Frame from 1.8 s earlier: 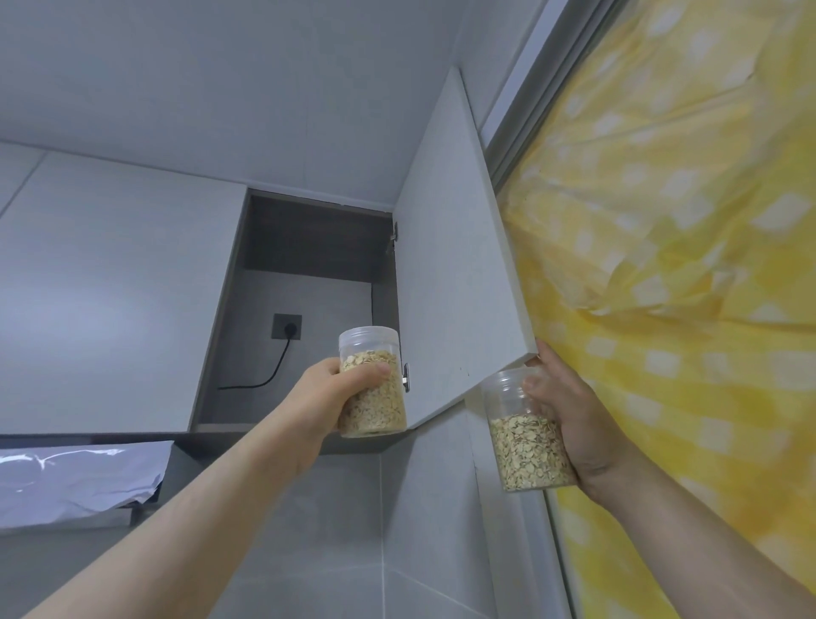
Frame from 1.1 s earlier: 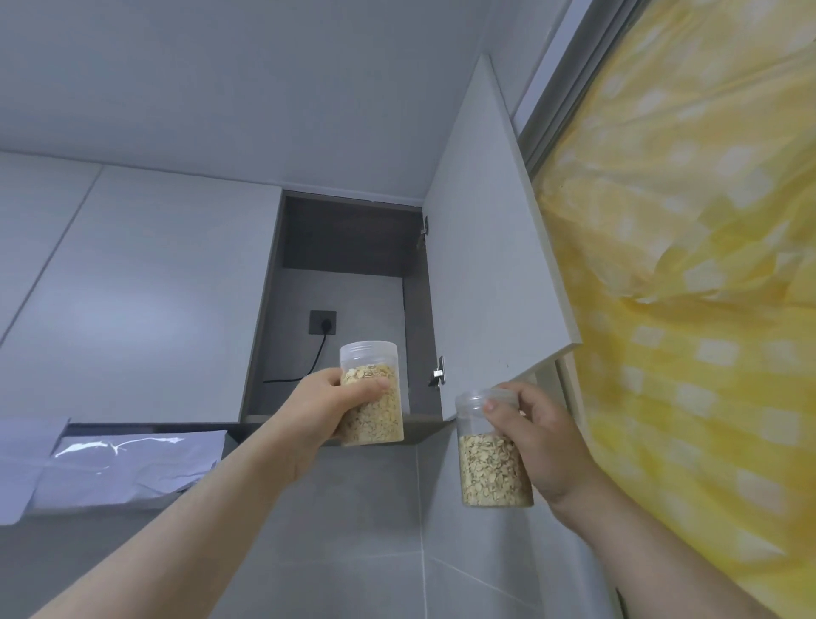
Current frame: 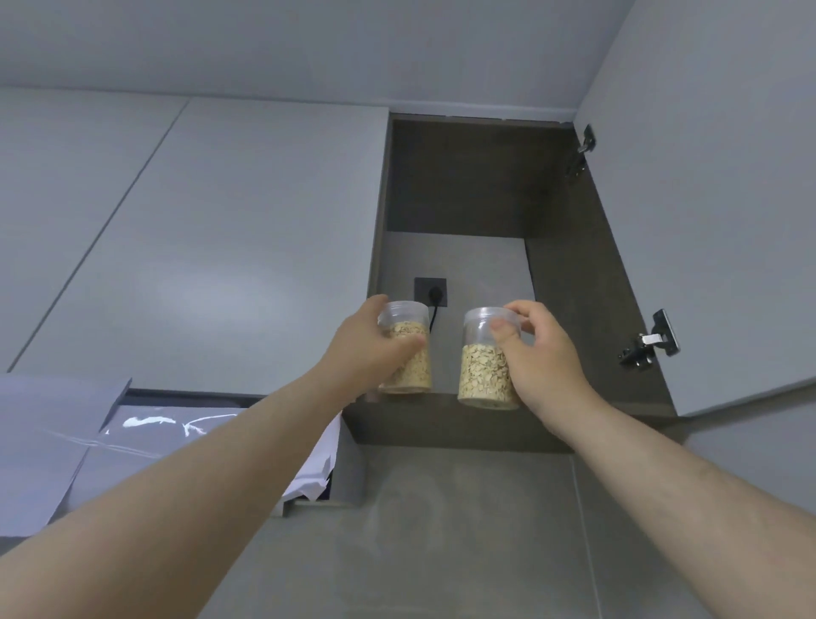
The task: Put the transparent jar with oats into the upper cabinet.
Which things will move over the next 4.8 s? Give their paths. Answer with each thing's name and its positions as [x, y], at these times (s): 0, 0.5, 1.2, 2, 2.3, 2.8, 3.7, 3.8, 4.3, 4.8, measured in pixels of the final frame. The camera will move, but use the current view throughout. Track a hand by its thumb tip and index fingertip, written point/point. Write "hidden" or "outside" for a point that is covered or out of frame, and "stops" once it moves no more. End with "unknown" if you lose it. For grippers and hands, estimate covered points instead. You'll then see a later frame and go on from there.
transparent jar of oats: [490, 359] [468, 355] [451, 357] [437, 361] [437, 361] [443, 370] stops
left hand: [423, 331]/[394, 294] [422, 335]/[404, 322] [418, 340]/[405, 313] [403, 341]/[394, 320] [403, 347]/[395, 302] [423, 451]/[426, 419] unknown
right hand: [499, 314]/[499, 306] [472, 318]/[472, 313] [461, 369]/[462, 309] [442, 375]/[448, 317] [455, 362]/[456, 327] [485, 481]/[469, 438] unknown

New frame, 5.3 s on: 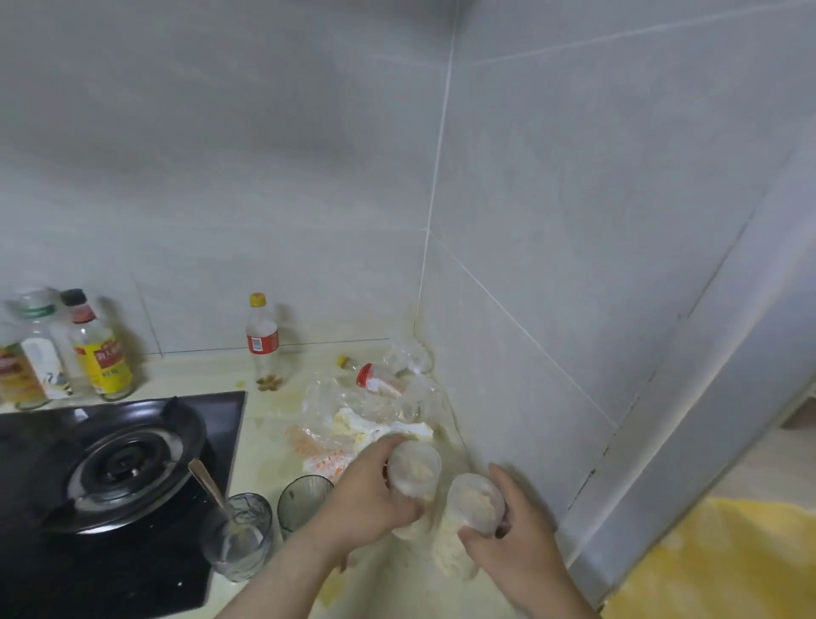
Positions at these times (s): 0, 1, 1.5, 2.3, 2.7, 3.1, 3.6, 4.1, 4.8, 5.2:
transparent jar of oats: [413, 485] outside outside outside outside outside outside outside outside outside
transparent jar of oats: [468, 521] outside outside outside outside outside outside outside outside outside
left hand: [418, 509]/[417, 448] outside unknown
right hand: [458, 537]/[479, 468] outside outside outside outside outside outside outside outside [418, 92]/[410, 27]

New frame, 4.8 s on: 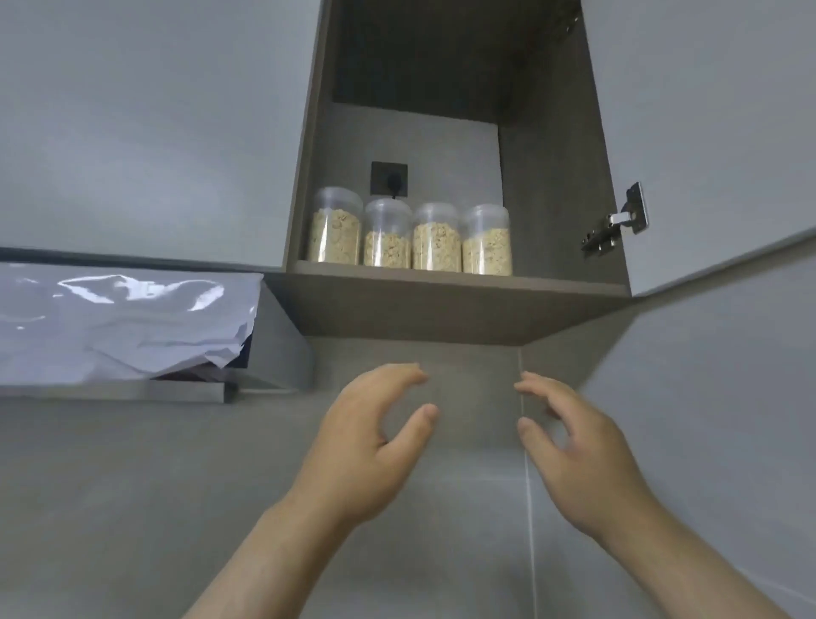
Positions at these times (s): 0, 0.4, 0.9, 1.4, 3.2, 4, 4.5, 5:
transparent jar of oats: hidden hidden outside outside hidden [572, 255] [562, 234] [552, 237]
left hand: [431, 409]/[432, 375] outside/[440, 602] outside outside [447, 493]/[443, 440] [450, 281]/[450, 275] stops
right hand: [518, 425]/[505, 390] outside outside outside unknown

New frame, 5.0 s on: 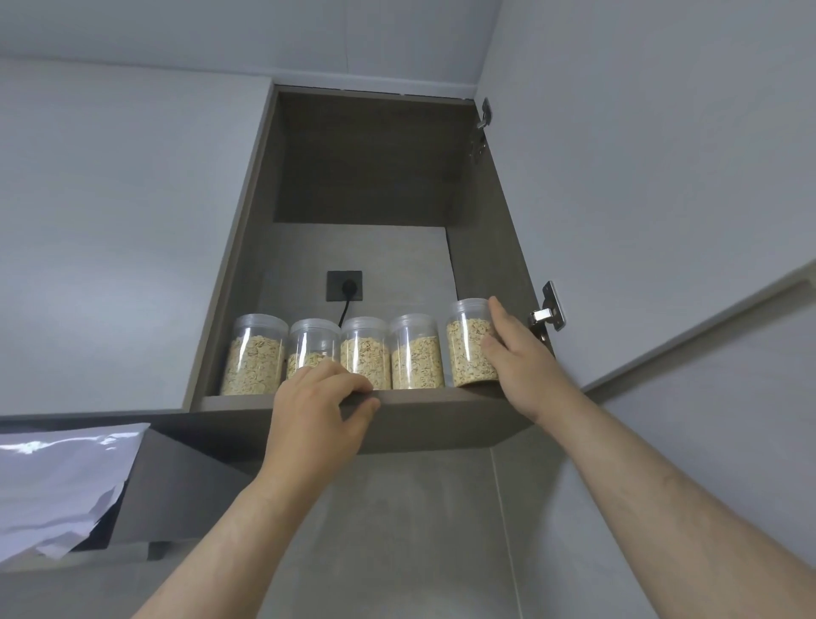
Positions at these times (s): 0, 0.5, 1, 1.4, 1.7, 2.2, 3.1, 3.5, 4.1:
white cabinet door: [644, 172] [644, 172] [644, 172] [644, 172] [644, 172] [769, 17] outside outside [345, 180]
left hand: [372, 401]/[369, 397] [372, 399]/[369, 398] [372, 400]/[368, 397] [375, 392]/[370, 388] [375, 394]/[369, 390] [403, 444]/[386, 398] [228, 393]/[238, 314] [129, 411]/[152, 347] [108, 369]/[114, 313]
right hand: [485, 333]/[490, 294] [475, 349]/[471, 305] [474, 357]/[465, 312] [514, 383]/[494, 361] [518, 388]/[495, 367] [814, 287]/outside unknown

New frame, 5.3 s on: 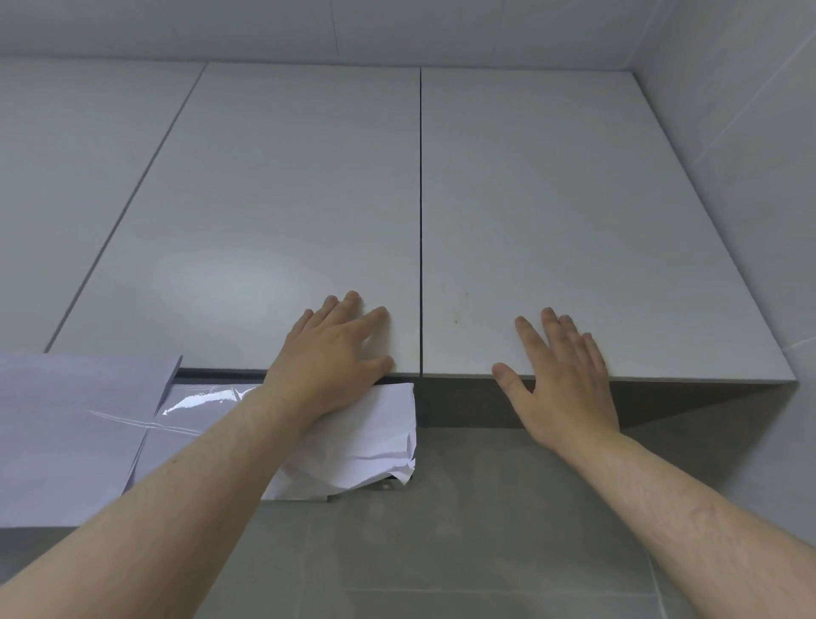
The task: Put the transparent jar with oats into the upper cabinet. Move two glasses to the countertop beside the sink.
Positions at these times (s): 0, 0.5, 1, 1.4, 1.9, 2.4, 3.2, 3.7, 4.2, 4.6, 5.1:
white cabinet door: [567, 217] [567, 220] [596, 221] [596, 221] [596, 221] hidden hidden hidden hidden hidden hidden
left hand: [387, 353]/[387, 315] [387, 353]/[387, 305] [390, 358]/[384, 348] [482, 421]/[481, 408] outside unknown
right hand: [499, 359]/[523, 310] [497, 361]/[522, 313] [545, 420]/[533, 392] [667, 580]/[637, 560] outside unknown

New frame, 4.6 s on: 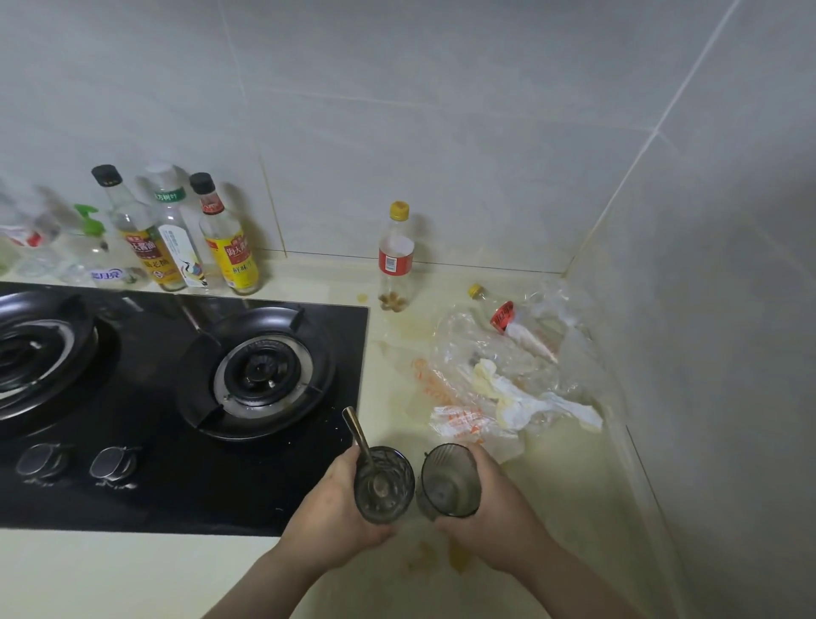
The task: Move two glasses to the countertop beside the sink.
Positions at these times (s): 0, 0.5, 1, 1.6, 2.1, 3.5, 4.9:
glass with a spoon in it: [383, 485] [353, 505] outside hidden hidden hidden outside
ribbed gray glass mug: [449, 482] [450, 465] [326, 614] outside hidden hidden outside
left hand: [404, 528]/[373, 441] [388, 556]/[354, 492] outside unknown
right hand: [433, 523]/[452, 449] [441, 512]/[455, 417] outside/[309, 531] outside unknown

